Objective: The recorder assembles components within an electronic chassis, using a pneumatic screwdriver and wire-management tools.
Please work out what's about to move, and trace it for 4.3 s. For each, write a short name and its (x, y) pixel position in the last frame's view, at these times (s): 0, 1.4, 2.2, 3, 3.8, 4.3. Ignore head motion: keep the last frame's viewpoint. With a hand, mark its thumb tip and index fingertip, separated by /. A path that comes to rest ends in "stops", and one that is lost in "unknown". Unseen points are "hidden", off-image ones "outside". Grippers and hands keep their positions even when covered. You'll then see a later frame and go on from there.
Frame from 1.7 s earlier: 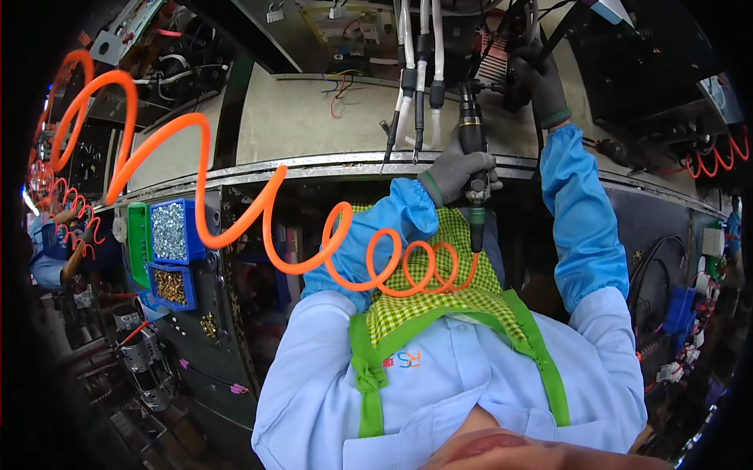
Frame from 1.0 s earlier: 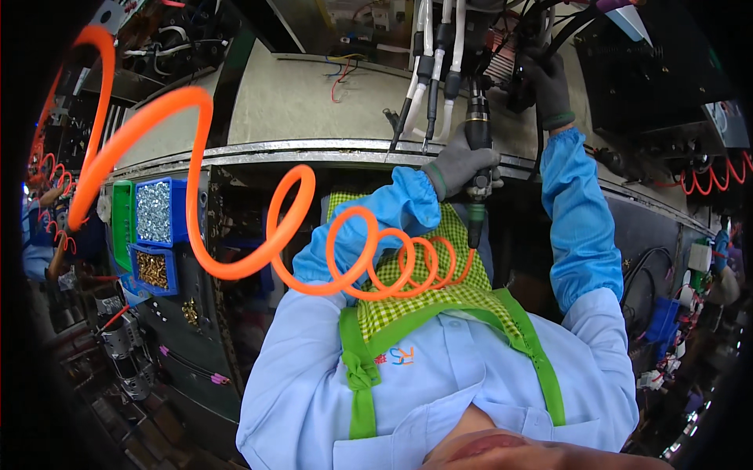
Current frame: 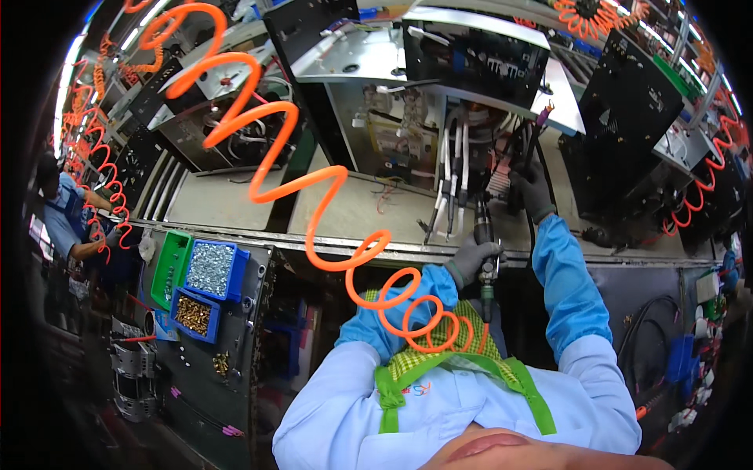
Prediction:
black and green pneumatic driver: (486, 253) (167, 295) (173, 266) stops
left hand: (499, 248)/(495, 244) (172, 263)/(175, 264) (297, 251)/(287, 232) (437, 179)/(435, 172) (426, 165)/(429, 159) (438, 168)/(432, 162)
right hand: (511, 178)/(514, 171) (530, 169)/(529, 153) (517, 200)/(517, 195) (489, 205)/(488, 202) (485, 202)/(486, 194) (513, 191)/(525, 172)

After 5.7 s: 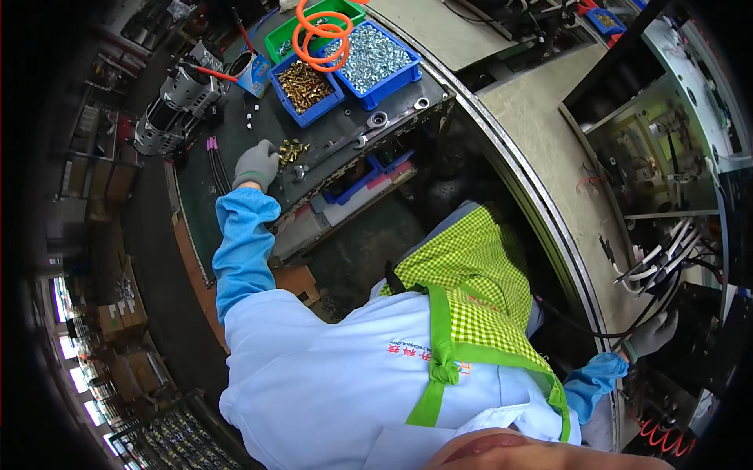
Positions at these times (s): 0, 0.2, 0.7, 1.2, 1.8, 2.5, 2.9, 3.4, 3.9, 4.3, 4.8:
grey pneumatic screwdriver: hidden hidden (629, 377) (628, 378) (610, 422) (560, 290) (565, 280) (596, 267) (599, 261) (607, 255) (620, 248)
small brass screw: hidden hidden hidden (590, 199) (600, 193) (590, 196) (606, 189) (647, 190) hidden hidden hidden
left hand: (275, 152)/(270, 150) (283, 144)/(279, 139) (429, 95)/(436, 78) (584, 191)/(589, 192) (599, 178)/(602, 193) (595, 178)/(593, 200) (604, 175)/(600, 195) (626, 207)/(628, 196) (634, 200)/(637, 193) (627, 195)/(633, 188) (629, 195)/(630, 189)
right hand: (667, 315)/(677, 312) (662, 331)/(671, 325) (624, 388)/(636, 384) (615, 395)/(633, 383) (574, 433)/(590, 406) (535, 325)/(536, 310) (549, 310)/(537, 293) (571, 300)/(562, 276) (581, 284)/(571, 265) (592, 279)/(578, 259) (618, 267)/(603, 247)

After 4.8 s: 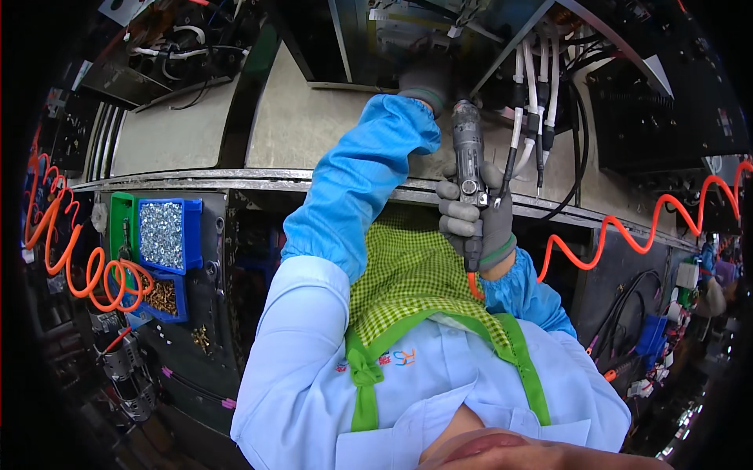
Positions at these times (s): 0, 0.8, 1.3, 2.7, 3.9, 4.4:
grey pneumatic screwdriver: (468, 155) (447, 154) (445, 150) (457, 203) hidden (622, 267)
pair of white sleeved cables: (532, 121) (532, 121) (532, 121) (532, 121) (553, 126) (543, 121)
long black cable: (584, 155) (584, 155) (584, 155) (584, 155) (584, 155) (607, 149)
left hand: (450, 73)/(447, 67) (450, 101)/(451, 82) (453, 99)/(445, 87) (440, 104)/(435, 85) (534, 243)/(537, 238) (492, 196)/(490, 190)
right hand: (491, 164)/(454, 169) (462, 164)/(429, 170) (464, 159)/(425, 163) (472, 230)/(448, 226) (560, 236)/(557, 211) (539, 205)/(539, 185)

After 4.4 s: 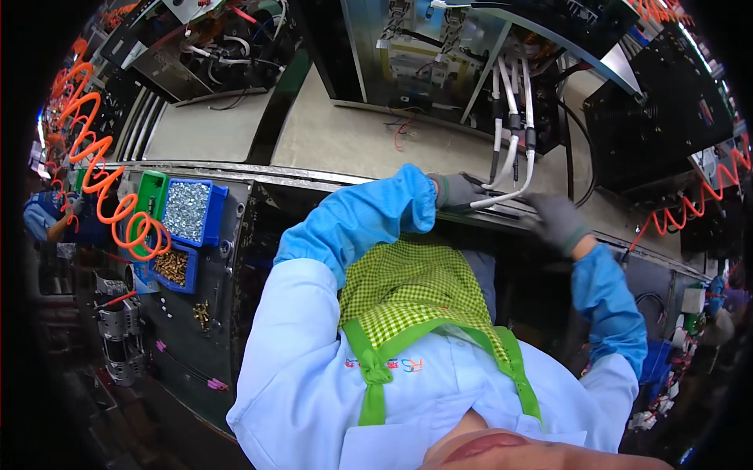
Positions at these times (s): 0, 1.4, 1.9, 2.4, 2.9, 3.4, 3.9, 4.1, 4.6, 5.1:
pair of white sleeved cables: (522, 130) (513, 135) (513, 135) (513, 135) (513, 135) (513, 135) (437, 76) (460, 119) (534, 124) (534, 111)
long black cable: (591, 159) (591, 145) (590, 138) (582, 135) (579, 125) hidden hidden hidden hidden hidden
left hand: (487, 210)/(487, 206) (455, 112)/(456, 101) (456, 100)/(457, 89) (415, 104)/(419, 98) (371, 104)/(376, 101) (464, 193)/(463, 161) (373, 140)/(391, 157) (423, 170)/(424, 187) (491, 173)/(482, 177) (499, 125)/(492, 117)
right hand: (531, 219)/(531, 200) (514, 145)/(519, 143) (518, 141)/(520, 138) (505, 144)/(506, 137) (514, 145)/(516, 141) (496, 138)/(499, 127) (450, 149)/(445, 141) (442, 143)/(434, 139) (524, 136)/(521, 142) (556, 128)/(543, 128)

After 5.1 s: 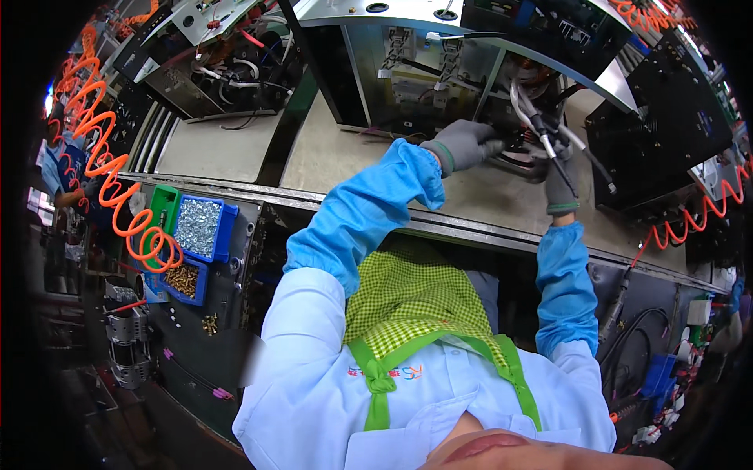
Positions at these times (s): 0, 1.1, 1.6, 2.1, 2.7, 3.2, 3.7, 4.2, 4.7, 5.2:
pair of white sleeved cables: (529, 132) (497, 111) stops
white sleeved cable: (565, 132) (565, 132) (529, 139) (535, 114) (497, 116) (490, 110) (492, 110) (490, 114) hidden hidden
white sleeved cable: (540, 127) (540, 127) (540, 127) (540, 127) (540, 127) (540, 127) (540, 127) (540, 127) (519, 129) (538, 108)
left hand: (495, 148)/(489, 139) (465, 120)/(460, 103) (426, 86)/(425, 83) (461, 99)/(462, 96) (460, 102)/(458, 108) (450, 106)/(449, 95) (443, 117)/(442, 102) (442, 120)/(450, 110) (439, 108)/(437, 98) (470, 102)/(460, 89)
right hand: (552, 146)/(540, 147) (502, 131)/(505, 123) (527, 147)/(516, 151) (533, 135)/(533, 129) (507, 122)/(511, 116) (504, 120)/(510, 111) (505, 123)/(513, 109) (491, 118)/(500, 95) (531, 127)/(522, 133) (532, 114)/(534, 108)

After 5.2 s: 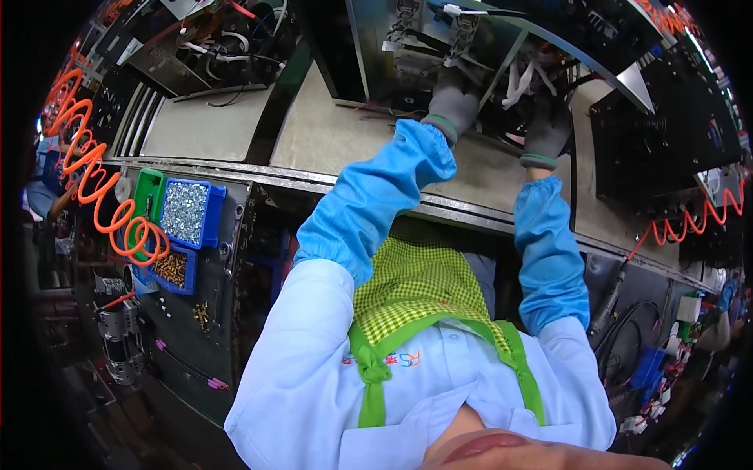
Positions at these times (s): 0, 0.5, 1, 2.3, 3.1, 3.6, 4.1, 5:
white sleeved cable: (549, 94) (517, 102) (518, 105) hidden hidden hidden hidden hidden
few brass screws: hidden hidden hidden hidden (208, 303) (185, 295) (467, 184) (472, 165)
left hand: (478, 81)/(468, 67) (477, 90)/(470, 77) (474, 91)/(470, 76) (467, 96)/(466, 86) (209, 303)/(206, 295) (186, 295)/(181, 289) (450, 182)/(453, 171) (422, 94)/(418, 86)
right hand: (542, 99)/(544, 93) (508, 95)/(524, 73) (509, 115)/(511, 91) (511, 91)/(522, 61) (483, 159)/(475, 156) (478, 173)/(472, 171) (480, 187)/(470, 183) (476, 169)/(476, 158)

